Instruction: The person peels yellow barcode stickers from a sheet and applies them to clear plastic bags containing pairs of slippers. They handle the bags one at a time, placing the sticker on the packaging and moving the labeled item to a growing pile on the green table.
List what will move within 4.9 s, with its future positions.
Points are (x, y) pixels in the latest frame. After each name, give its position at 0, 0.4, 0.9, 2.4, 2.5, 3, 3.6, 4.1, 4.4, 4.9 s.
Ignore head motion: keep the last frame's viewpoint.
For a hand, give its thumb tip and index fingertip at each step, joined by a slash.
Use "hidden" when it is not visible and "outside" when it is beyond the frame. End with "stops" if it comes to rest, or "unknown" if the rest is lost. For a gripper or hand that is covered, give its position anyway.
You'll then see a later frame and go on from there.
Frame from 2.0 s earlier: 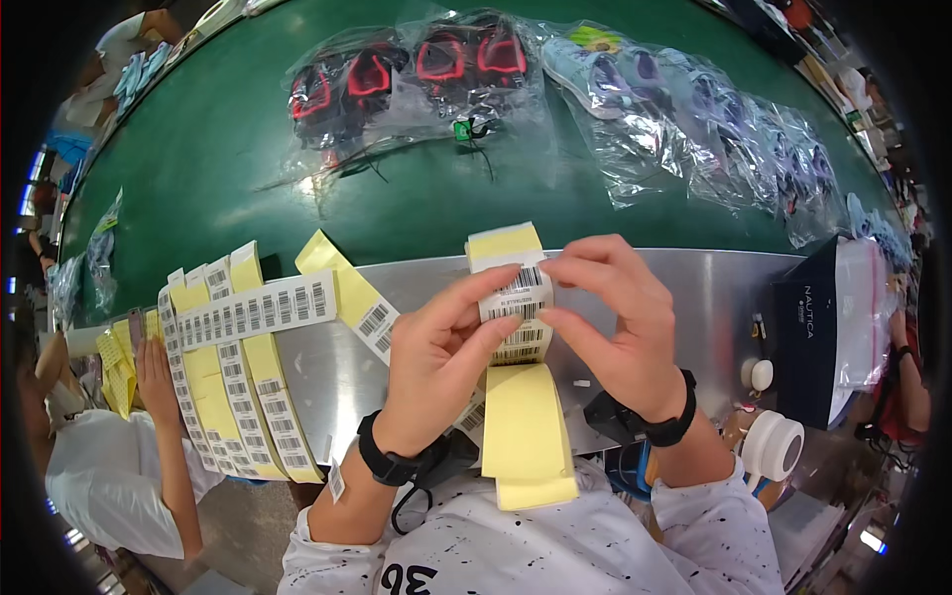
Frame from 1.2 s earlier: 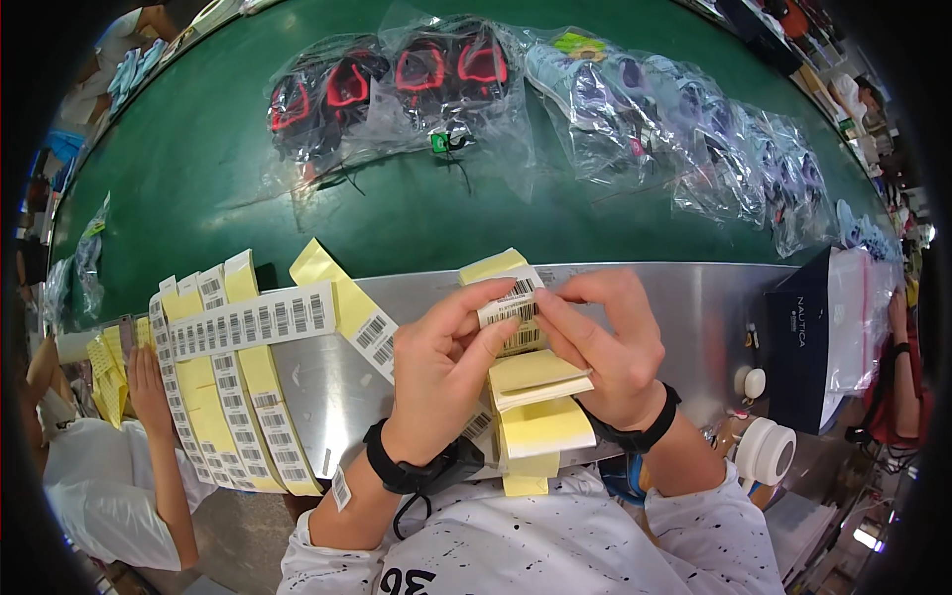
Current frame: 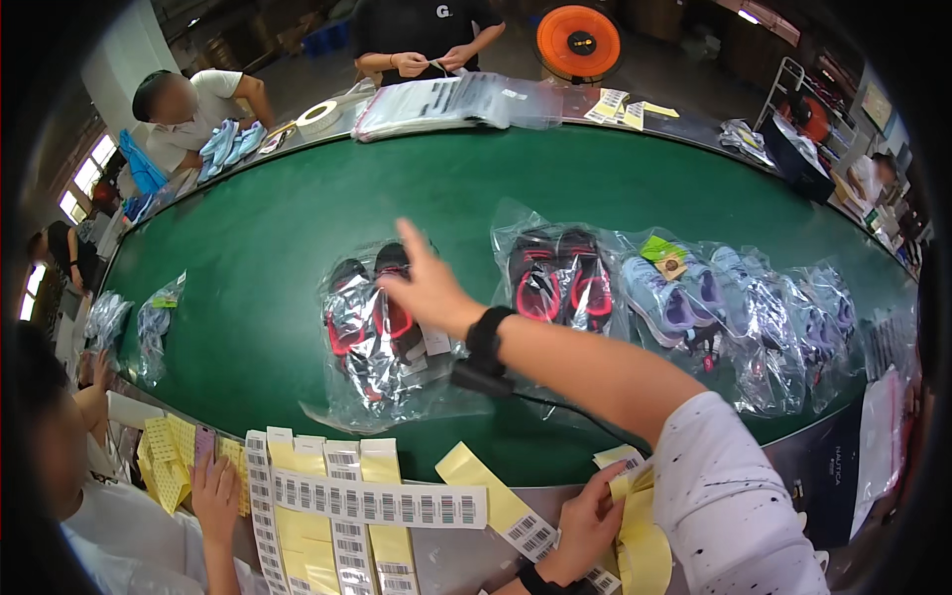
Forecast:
bundle of yellow barcode sticker strips: (640, 528) (632, 513) hidden (647, 524) (651, 524) (640, 521) (653, 516) (657, 517) (660, 523) (671, 531)
bagged black and red shoes: (375, 324) (409, 384) stops
bagged black and red shoes: (561, 283) (561, 283) (561, 283) (561, 283) (561, 283) (561, 283) (561, 283) (471, 300) (614, 355) (614, 355)
bagged light blue shoes with green tag: (677, 295) (677, 295) (677, 295) (677, 295) (677, 295) (625, 268) (649, 283) (674, 300) (692, 313) (692, 313)
white barcode sticker: (479, 281) (416, 216) hidden hidden hidden hidden (560, 534) (563, 542) (561, 539) (572, 556)
left hand: (623, 498)/(619, 461) (630, 500)/(621, 469) (634, 511)/(626, 489) (629, 500)/(607, 444) (631, 502)/(608, 445) (620, 504)/(616, 476) (635, 520)/(656, 500) (635, 523)/(660, 509) (639, 522)/(654, 510) (649, 510)/(652, 503)
right hand: (382, 284)/(406, 220) (424, 208)/(432, 212) (409, 235)/(411, 224) (690, 548)/(673, 547) (697, 535)/(675, 535) (597, 309)/(592, 287) (526, 296)/(517, 219) (510, 322)/(485, 282) (645, 358)/(636, 336) (704, 548)/(706, 536)

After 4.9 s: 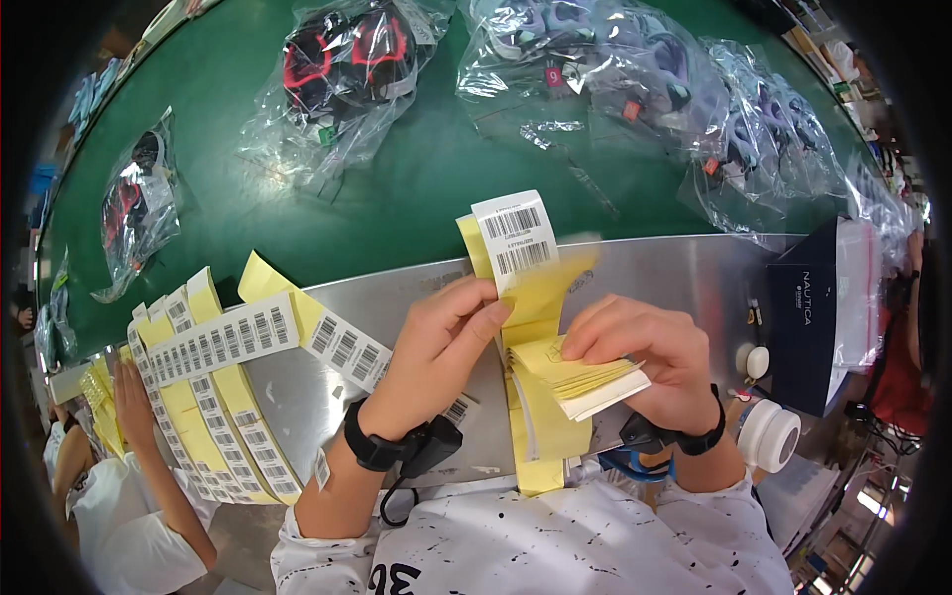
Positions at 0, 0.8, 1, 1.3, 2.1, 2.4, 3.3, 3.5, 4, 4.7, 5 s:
white barcode sticker: (391, 382) (399, 433) hidden hidden hidden hidden (387, 428) (397, 422) hidden hidden hidden
left hand: (500, 311)/(509, 299) (490, 345)/(510, 286) (498, 357)/(519, 322) (489, 321)/(502, 306) (508, 311)/(499, 325) (509, 312)/(499, 317) (521, 386)/(544, 362) (516, 367)/(536, 343) (509, 307)/(479, 254) (509, 319)/(500, 320) (508, 311)/(505, 315)
right hand: (593, 378)/(589, 359) (599, 401)/(600, 392) (595, 383)/(600, 375) (587, 390)/(598, 379) (598, 396)/(610, 392) (587, 401)/(590, 406) (596, 379)/(603, 368) (609, 367)/(612, 355) (606, 359)/(611, 351) (583, 322)/(568, 318) (573, 324)/(561, 301)

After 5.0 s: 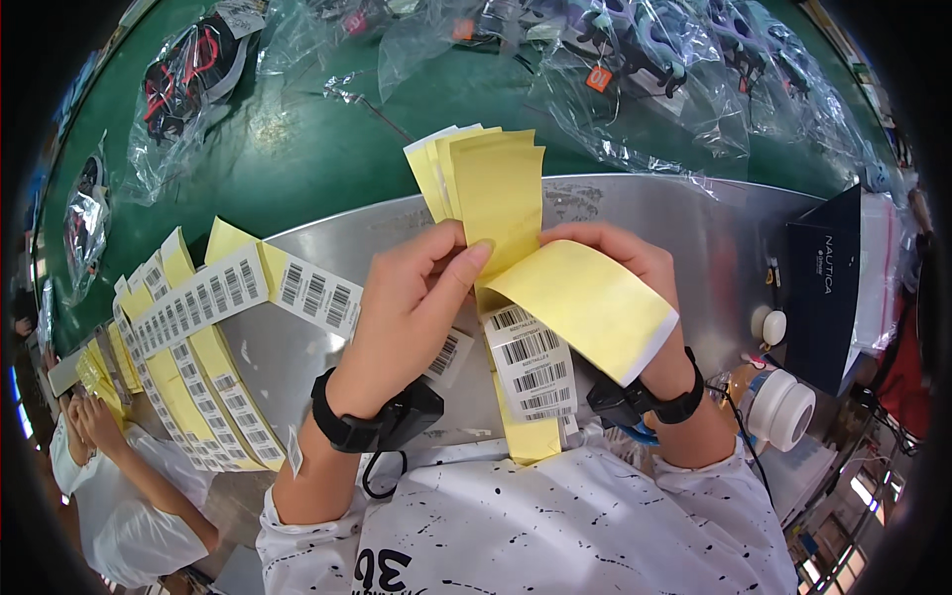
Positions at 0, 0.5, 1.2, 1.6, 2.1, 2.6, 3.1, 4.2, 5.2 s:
bundle of yellow barcode sticker strips: (515, 290) (513, 291) (509, 291) (504, 288) (504, 290) (509, 293) (504, 286) (513, 277) (514, 318)
white barcode sticker: hidden hidden hidden hidden (515, 293) (519, 308) (515, 304) (552, 267) (236, 280)
left hand: (483, 251)/(483, 256) (481, 252)/(482, 254) (491, 342)/(483, 318) (500, 337)/(503, 297) (502, 333)/(504, 287) (501, 328)/(507, 296) (501, 323)/(506, 294) (534, 314)/(525, 231) (223, 304)/(226, 293)
right hand: (560, 267)/(547, 240) (557, 269)/(544, 233) (555, 325)/(563, 232) (545, 333)/(575, 226) (581, 310)/(587, 281) (555, 314)/(554, 296) (557, 302)/(560, 293) (591, 270)/(598, 260) (192, 204)/(216, 179)

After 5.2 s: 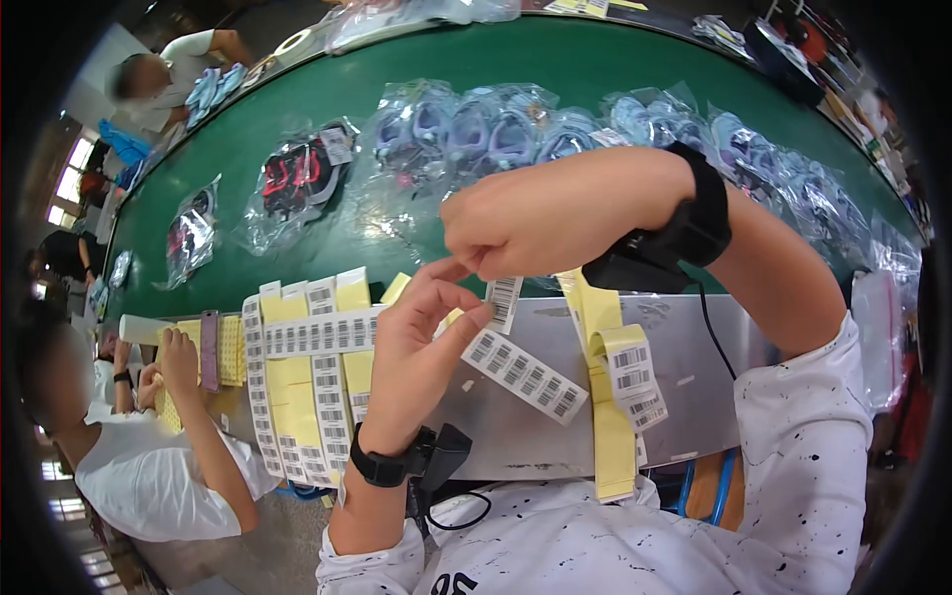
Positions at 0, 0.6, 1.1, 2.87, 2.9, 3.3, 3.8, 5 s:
white barcode sticker: (503, 302) (279, 292) (308, 286) (226, 318) (227, 317) (227, 314) (235, 312) (191, 322)
left hand: (486, 313)/(485, 309) (309, 336)/(310, 301) (342, 341)/(346, 310) (476, 391)/(471, 385) (476, 391)/(470, 386) (479, 391)/(471, 386) (480, 393)/(470, 387) (452, 372)/(449, 377)
right hand: (497, 252)/(503, 245) (321, 266)/(325, 263) (333, 268)/(340, 265) (228, 309)/(235, 306) (229, 309)/(236, 306) (235, 301)/(242, 302) (242, 300)/(250, 299) (229, 290)/(254, 289)

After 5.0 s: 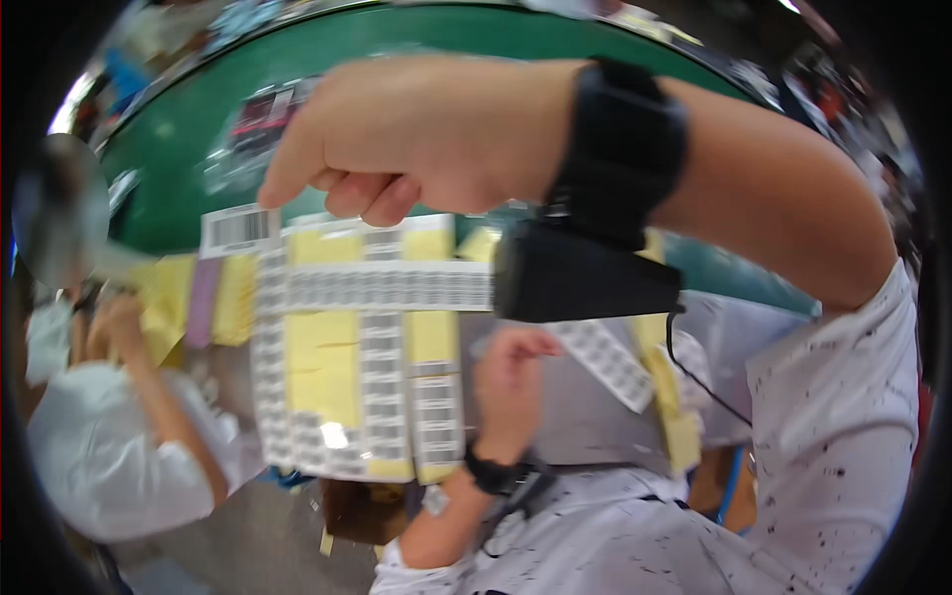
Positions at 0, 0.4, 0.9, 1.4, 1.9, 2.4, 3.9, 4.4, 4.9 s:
bundle of yellow barcode sticker strips: (665, 379) (665, 379) (665, 379) (665, 379) (687, 314) (704, 315) (728, 380) (741, 373) (732, 329)
white barcode sticker: hidden hidden (572, 427) (508, 499) hidden hidden hidden hidden hidden
white barcode sticker: (240, 229) (716, 298) (652, 300) (625, 433) hidden hidden hidden hidden hidden
left hand: (538, 347)/(540, 352) (523, 360)/(533, 354) (598, 370)/(615, 346) (597, 435)/(587, 435) (375, 487)/(378, 486) (379, 443)/(379, 445) (165, 168)/(167, 171) (152, 230)/(159, 230) (282, 439)/(290, 441)
right hand: (324, 192)/(369, 199) (713, 284)/(713, 285) (655, 294)/(659, 298) (683, 336)/(672, 313) (711, 359)/(704, 318) (690, 340)/(702, 315) (717, 376)/(727, 358) (734, 369)/(744, 353) (722, 312)/(747, 286)

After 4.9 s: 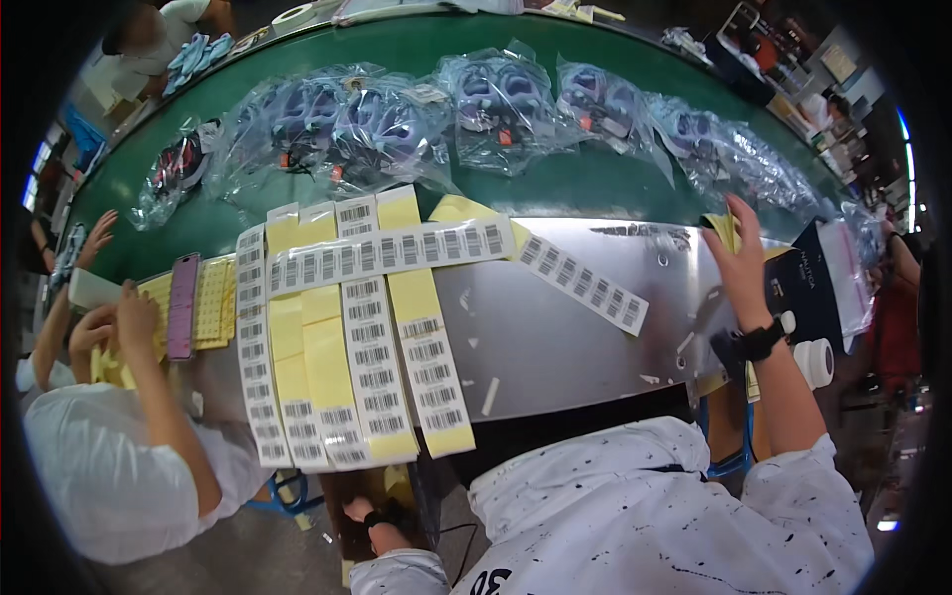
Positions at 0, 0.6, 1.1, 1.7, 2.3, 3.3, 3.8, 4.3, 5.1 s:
bundle of yellow barcode sticker strips: (729, 253) (751, 228) (769, 207) stops
bagged light blue shoes with green tag: (260, 119) (260, 119) (276, 116) (282, 97) (716, 213) (701, 237) stops
bagged light blue shoes with brown tag: (309, 116) (309, 116) (309, 116) (459, 58) (563, 17) (563, 17) (563, 17) (563, 17) (453, 59)
bagged light blue shoes with white label: (387, 122) (387, 122) (387, 122) (540, 91) (615, 101) (628, 120) (609, 120) (517, 110) (517, 123)
bagged light blue shoes: (503, 101) (503, 101) (503, 101) (503, 101) (503, 101) (629, 62) (606, 66) (622, 120) (621, 115)
bagged light blue shoes: (599, 104) (599, 104) (599, 104) (599, 104) (599, 104) (599, 104) (599, 104) (599, 104) (712, 71)
white barcode sticker: hidden hidden (232, 149) (312, 180) (604, 325) (598, 167) (593, 130) (503, 108) hidden
left hand: (286, 456)/(295, 458) (187, 126)/(186, 128) (270, 130)/(254, 139) (258, 107)/(261, 114) (688, 267)/(654, 266) (466, 91)/(458, 91) (623, 126)/(635, 116) (532, 125)/(547, 103) (428, 90)/(391, 93)
right hand: (714, 237)/(732, 206) (448, 136)/(436, 112) (333, 145)/(321, 139) (489, 116)/(473, 116) (645, 133)/(617, 104) (669, 86)/(662, 66) (640, 90)/(625, 77) (593, 105)/(599, 109) (737, 95)/(726, 80)

